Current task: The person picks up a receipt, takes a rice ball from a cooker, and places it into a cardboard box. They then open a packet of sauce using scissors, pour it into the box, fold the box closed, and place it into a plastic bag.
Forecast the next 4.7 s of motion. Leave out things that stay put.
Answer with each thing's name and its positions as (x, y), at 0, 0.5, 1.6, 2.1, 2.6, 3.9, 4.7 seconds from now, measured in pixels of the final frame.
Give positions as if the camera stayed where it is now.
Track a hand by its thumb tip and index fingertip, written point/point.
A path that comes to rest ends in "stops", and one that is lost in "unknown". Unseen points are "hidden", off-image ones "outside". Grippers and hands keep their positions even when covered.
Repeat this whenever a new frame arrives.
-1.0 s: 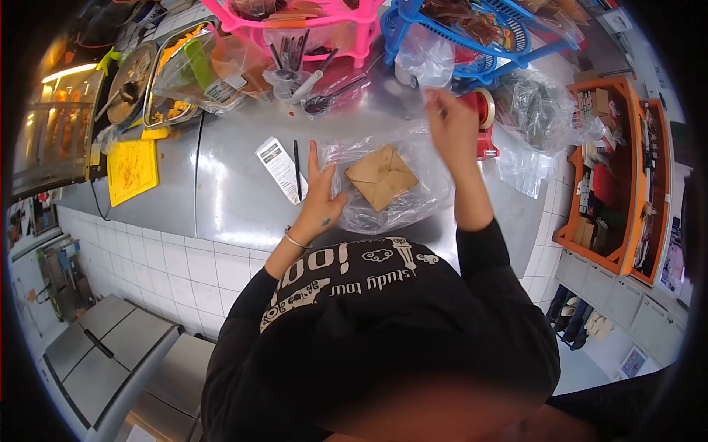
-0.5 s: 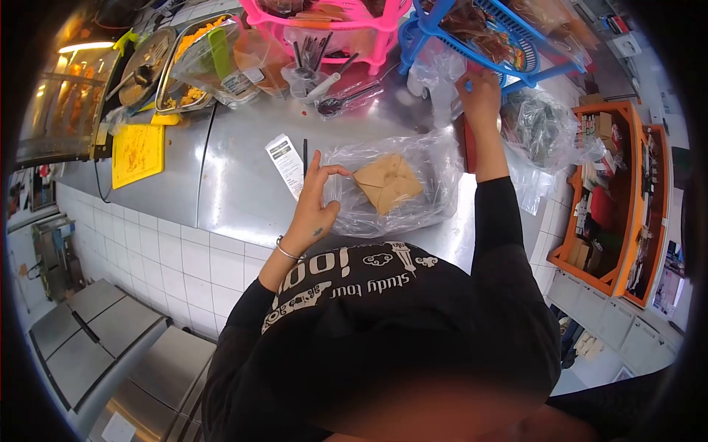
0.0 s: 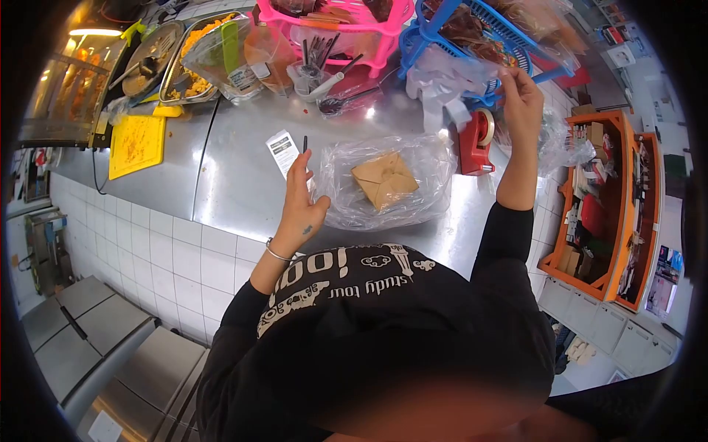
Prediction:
clear plastic bag: (470, 81) (376, 171) (429, 213) (432, 214) (424, 191) (430, 83) hidden
left hand: (318, 199)/(308, 155) (318, 186)/(309, 152) (353, 250)/(339, 228) (404, 256)/(409, 244) (420, 214)/(426, 203) (416, 218)/(424, 206) (562, 270)/(564, 264)
right hand: (500, 72)/(499, 75) (399, 174)/(399, 168) (445, 239)/(439, 230) (405, 207)/(405, 204) (437, 196)/(441, 189) (443, 84)/(445, 70) (547, 282)/(546, 276)

